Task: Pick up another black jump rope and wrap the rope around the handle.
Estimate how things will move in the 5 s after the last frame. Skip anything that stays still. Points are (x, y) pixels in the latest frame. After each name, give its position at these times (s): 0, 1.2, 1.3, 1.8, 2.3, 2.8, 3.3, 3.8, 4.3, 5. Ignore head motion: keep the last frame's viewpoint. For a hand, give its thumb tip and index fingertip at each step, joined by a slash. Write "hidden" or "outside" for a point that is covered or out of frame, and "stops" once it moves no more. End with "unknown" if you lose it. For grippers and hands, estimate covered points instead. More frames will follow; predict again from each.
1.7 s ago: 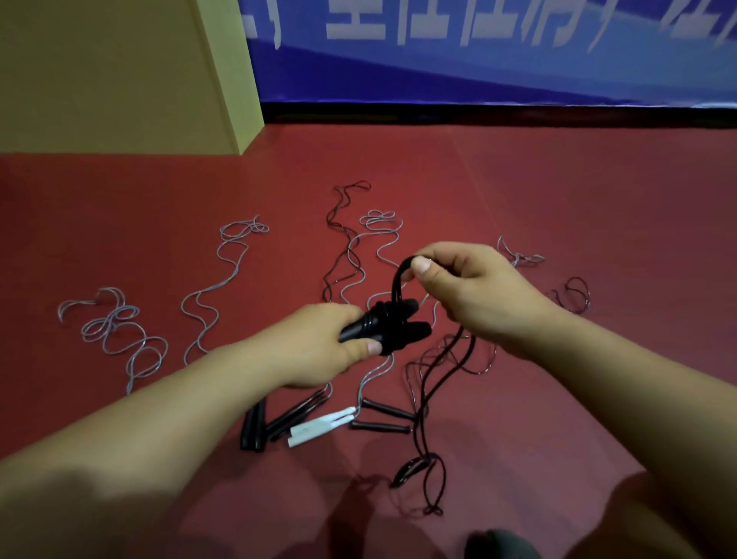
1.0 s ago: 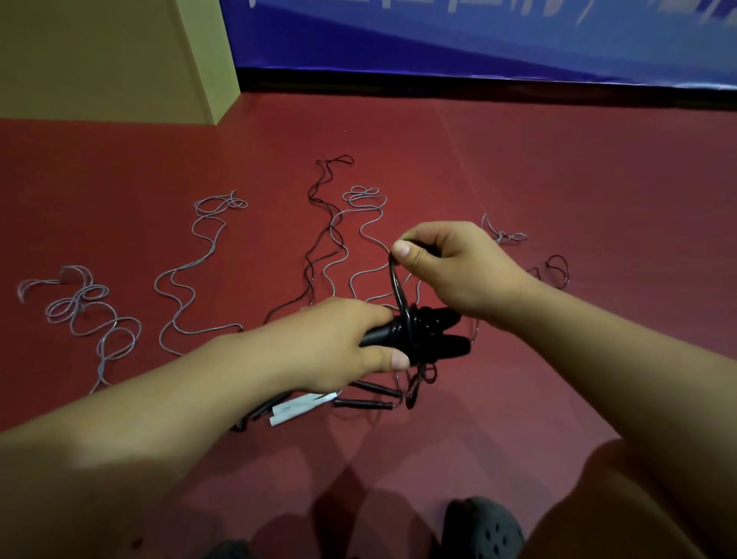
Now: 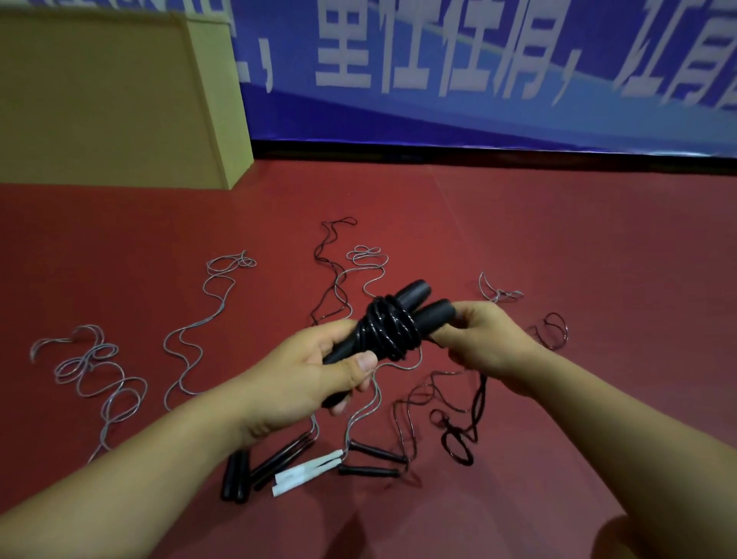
black jump rope with thick cord: (388, 328) (385, 394) (400, 410) (413, 380) (337, 262) (305, 271) (343, 333) (426, 424) (406, 323) (319, 287)
left hand: (377, 362)/(379, 362) (360, 414)/(357, 413) (377, 432)/(381, 428) (391, 414)/(391, 411) (340, 288)/(348, 292) (307, 290)/(303, 302) (330, 356)/(311, 351) (404, 446)/(399, 427) (393, 368)/(403, 342) (319, 306)/(324, 309)
right hand: (423, 327)/(433, 342) (408, 310)/(414, 323) (404, 321)/(414, 326) (408, 326)/(416, 319) (366, 350)/(370, 359) (370, 360)/(388, 366) (388, 352)/(405, 366) (405, 354)/(426, 359) (416, 344)/(417, 353) (386, 368)/(401, 389)

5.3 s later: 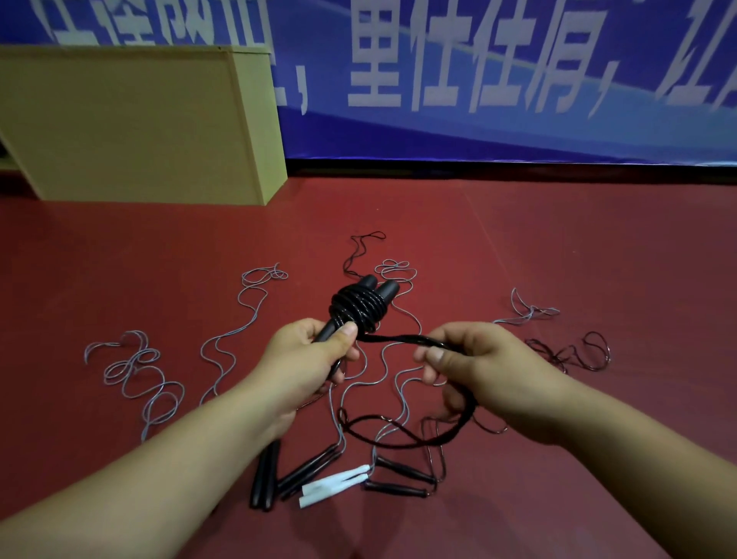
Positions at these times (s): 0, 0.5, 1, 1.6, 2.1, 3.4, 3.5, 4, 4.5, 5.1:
black jump rope with thick cord: (358, 309) (351, 309) (423, 399) (455, 374) (398, 308) (416, 397) (427, 413) (450, 403) (450, 404) (391, 310)
left hand: (351, 323)/(348, 339) (341, 324)/(334, 331) (397, 412)/(390, 397) (410, 406)/(423, 386) (380, 339)/(382, 333) (390, 400)/(388, 391) (400, 414)/(398, 407) (420, 410)/(412, 411) (413, 409)/(407, 416) (370, 333)/(369, 344)
right hand: (424, 354)/(416, 365) (409, 367)/(397, 385) (437, 342)/(432, 350) (449, 351)/(447, 351) (399, 372)/(402, 385) (416, 349)/(425, 368) (417, 350)/(441, 359) (435, 318)/(463, 329) (436, 318)/(459, 331) (387, 367)/(392, 388)

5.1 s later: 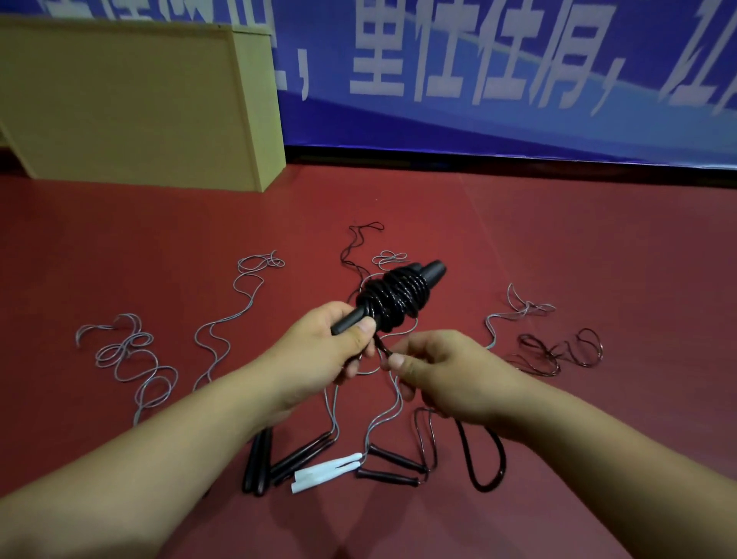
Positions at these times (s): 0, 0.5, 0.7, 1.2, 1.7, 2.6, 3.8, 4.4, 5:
black jump rope with thick cord: (391, 299) (359, 305) (344, 311) (371, 341) (466, 414) (388, 292) (375, 308) (369, 303) (393, 359)
left hand: (370, 322)/(369, 333) (341, 316)/(336, 332) (330, 320)/(322, 337) (355, 349)/(339, 357) (419, 412)/(406, 417) (367, 305)/(360, 333) (357, 319)/(342, 327) (350, 311)/(336, 318) (371, 356)/(367, 353)
right hand: (386, 356)/(391, 377) (390, 374)/(392, 394) (393, 371)/(403, 395) (418, 329)/(426, 358) (424, 328)/(421, 337) (384, 356)/(392, 376) (384, 362)/(397, 365) (382, 356)/(383, 341) (397, 328)/(407, 340)

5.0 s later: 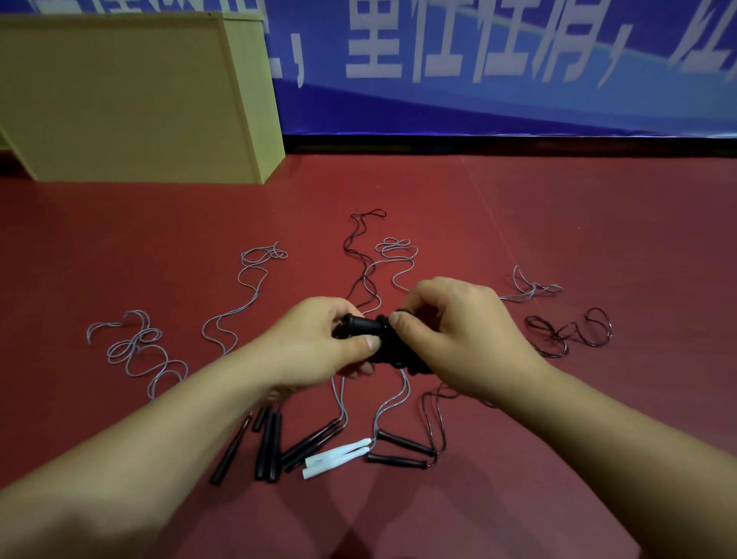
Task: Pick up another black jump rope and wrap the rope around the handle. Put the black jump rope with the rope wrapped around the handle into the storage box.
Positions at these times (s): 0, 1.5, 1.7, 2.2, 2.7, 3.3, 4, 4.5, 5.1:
black jump rope with thick cord: (394, 343) (362, 356) (361, 361) (375, 368) (379, 373) (384, 343) (273, 363) outside outside
left hand: (372, 342)/(368, 339) (379, 284)/(381, 312) (387, 293)/(383, 320) (402, 299)/(397, 324) (408, 307)/(393, 334) (421, 329)/(391, 344) (331, 283)/(298, 328) (44, 532)/(42, 556) outside
right hand: (397, 312)/(407, 324) (404, 285)/(392, 298) (403, 291)/(389, 305) (404, 295)/(393, 301) (404, 304)/(406, 303) (420, 259)/(441, 314) (363, 255)/(361, 260) (67, 462)/(86, 481) outside

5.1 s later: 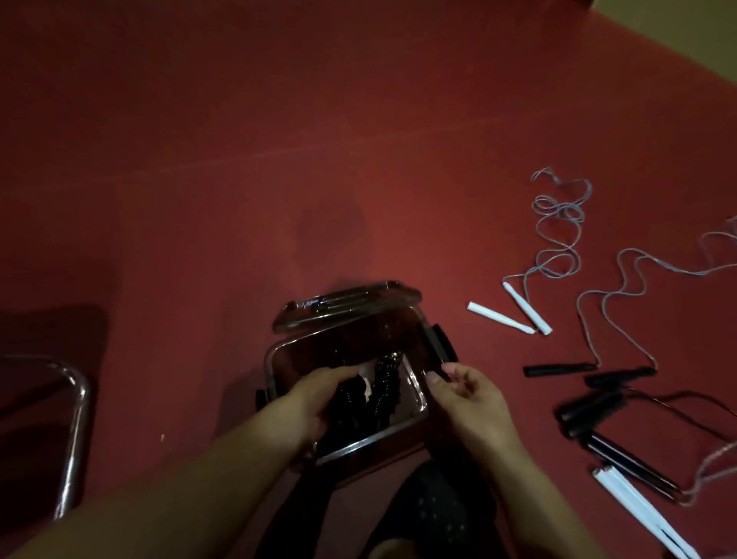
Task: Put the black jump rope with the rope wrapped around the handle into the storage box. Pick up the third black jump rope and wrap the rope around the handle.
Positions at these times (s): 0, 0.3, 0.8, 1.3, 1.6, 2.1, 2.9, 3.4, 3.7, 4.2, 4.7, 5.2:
left hand: (362, 375)/(366, 382) (370, 382)/(350, 361) (522, 390)/(503, 337) outside outside outside outside outside unknown
right hand: (427, 377)/(437, 370) (440, 379)/(444, 372) (564, 429)/(562, 450) outside outside outside outside unknown

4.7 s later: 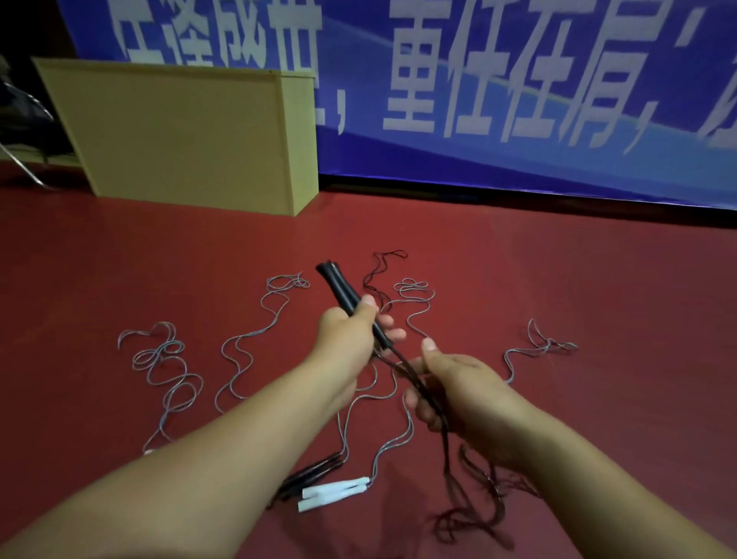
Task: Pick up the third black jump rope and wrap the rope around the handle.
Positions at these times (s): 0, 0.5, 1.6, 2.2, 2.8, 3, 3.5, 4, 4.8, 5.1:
black jump rope with thin dark reddish cord: (355, 307) (392, 362) (360, 351) (340, 379) (374, 387) (395, 389) (343, 338) (355, 364) (394, 366) (353, 308)
left hand: (368, 296)/(377, 308) (392, 379)/(382, 391) (349, 369)/(343, 387) (332, 392)/(320, 403) (379, 400)/(369, 426) (383, 405)/(383, 425) (336, 355)/(333, 368) (350, 386)/(347, 389) (388, 398)/(392, 395) (353, 333)/(360, 338)
right hand: (419, 340)/(398, 380) (446, 324)/(436, 349) (422, 334)/(416, 372) (455, 376)/(470, 379) (466, 322)/(470, 339) (462, 326)/(469, 345) (406, 369)/(409, 383) (410, 384)/(419, 397) (429, 352)/(440, 368) (407, 365)/(403, 370)

